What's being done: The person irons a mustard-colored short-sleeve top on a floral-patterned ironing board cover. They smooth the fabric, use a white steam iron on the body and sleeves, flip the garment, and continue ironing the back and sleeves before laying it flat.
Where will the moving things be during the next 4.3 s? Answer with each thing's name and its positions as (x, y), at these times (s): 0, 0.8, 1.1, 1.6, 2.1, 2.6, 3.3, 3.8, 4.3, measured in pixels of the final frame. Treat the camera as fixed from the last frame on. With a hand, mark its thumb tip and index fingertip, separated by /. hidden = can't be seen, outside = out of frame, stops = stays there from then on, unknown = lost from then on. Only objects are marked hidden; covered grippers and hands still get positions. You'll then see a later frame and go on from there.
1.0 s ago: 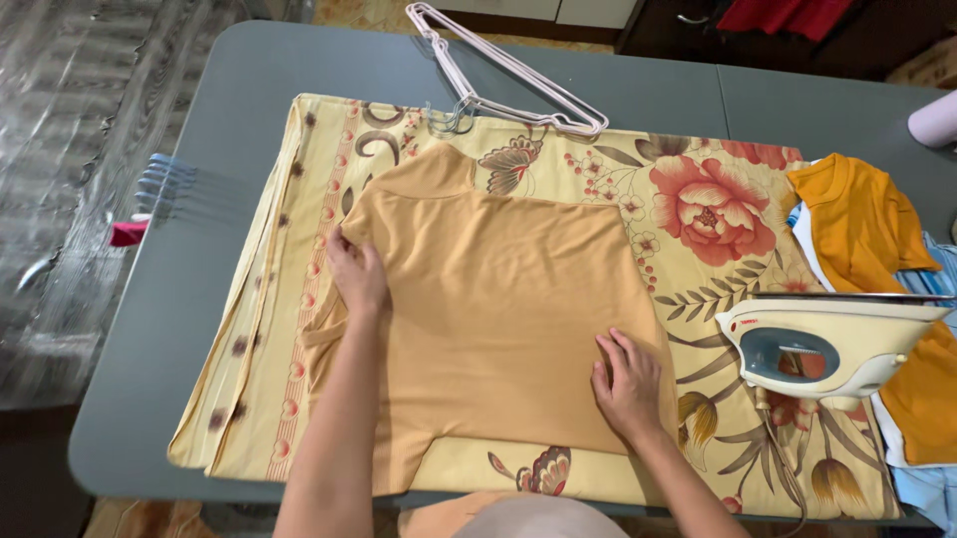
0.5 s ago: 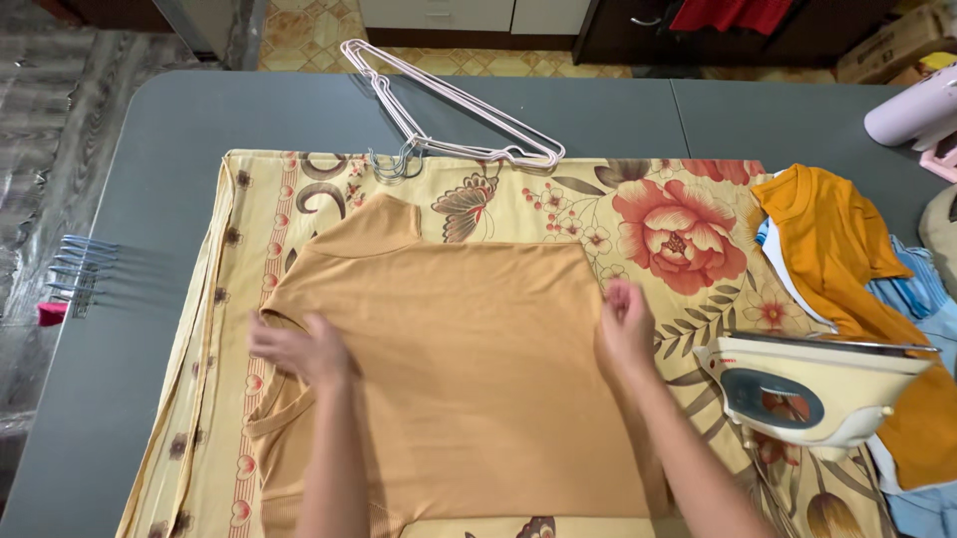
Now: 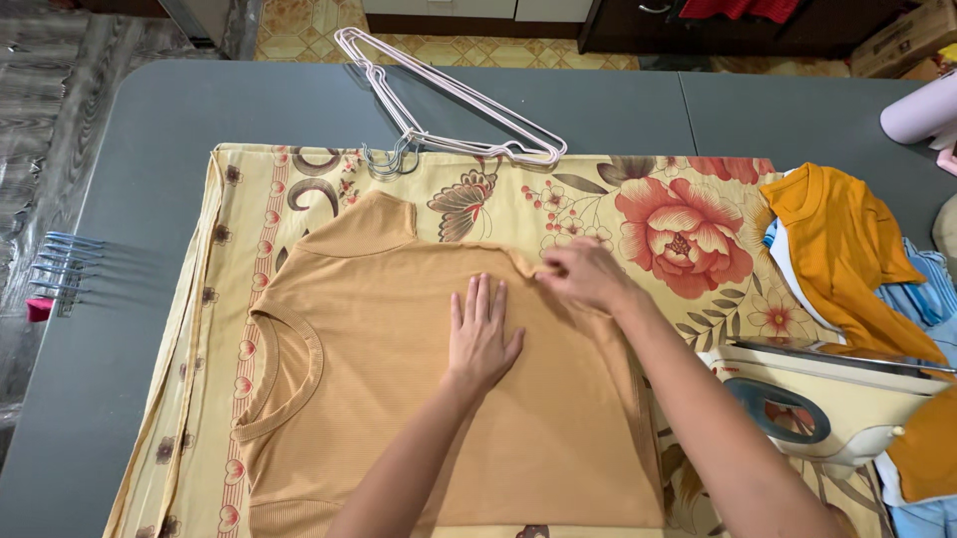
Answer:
tan-mustard short-sleeve top: (446, 380) (464, 376) (459, 374) (451, 371) (453, 378) (456, 383) (474, 379) stops
white steam iron: (815, 403) (815, 403) (815, 403) (815, 403) (815, 403) (815, 403) (844, 380) (703, 495) (452, 501)
left hand: (522, 331)/(499, 282) (306, 253)/(297, 246) (309, 249)/(286, 229) (582, 381)/(560, 322) (420, 396)/(360, 365) (330, 422)/(248, 417) (680, 478)/(671, 413) (578, 435)/(548, 381) (315, 501)/(256, 492)
right hand: (544, 277)/(555, 272) (609, 244)/(617, 241) (623, 236)/(643, 239) (638, 339)/(661, 329) (582, 386)/(617, 346) (585, 460)/(620, 418) (784, 403)/(798, 401) (694, 451)/(717, 427) (471, 450)/(479, 418)

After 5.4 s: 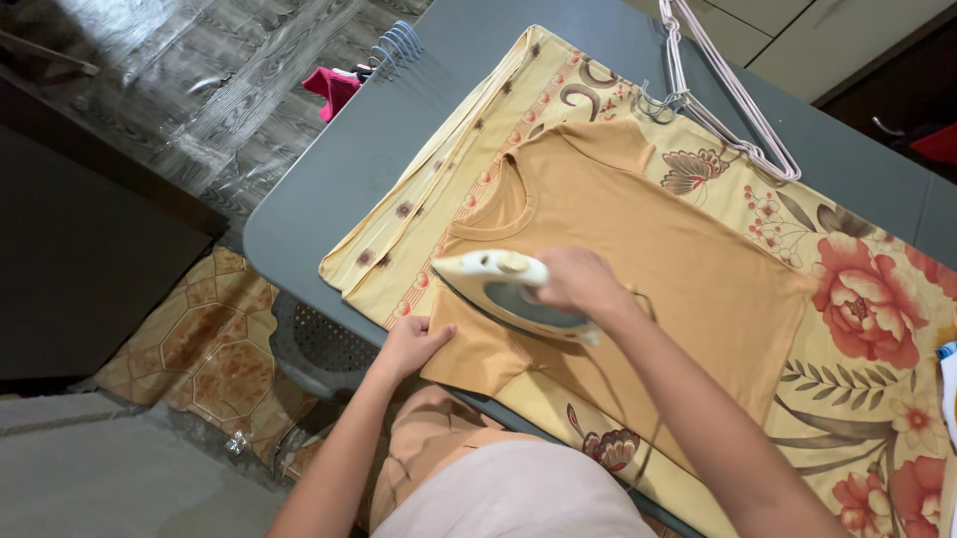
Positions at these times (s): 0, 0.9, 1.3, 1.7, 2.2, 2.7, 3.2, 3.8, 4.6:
white steam iron: (513, 291) (606, 330) (514, 213) (555, 208) (606, 255) (562, 149) (580, 144) (577, 175) (691, 269)
left hand: (451, 328)/(451, 335) (461, 239)/(444, 263) (462, 230)/(446, 241) (464, 231)/(448, 244) (534, 198)/(525, 162) (530, 193)/(508, 151) (526, 187)/(504, 143) (520, 190)/(501, 147) (556, 212)/(539, 164)
right hand: (526, 289)/(531, 279) (619, 329)/(627, 315) (527, 211)/(534, 202) (571, 209)/(576, 195) (619, 264)/(624, 251) (574, 152)/(586, 141) (589, 154)/(604, 145) (592, 187)/(602, 179) (696, 283)/(707, 275)

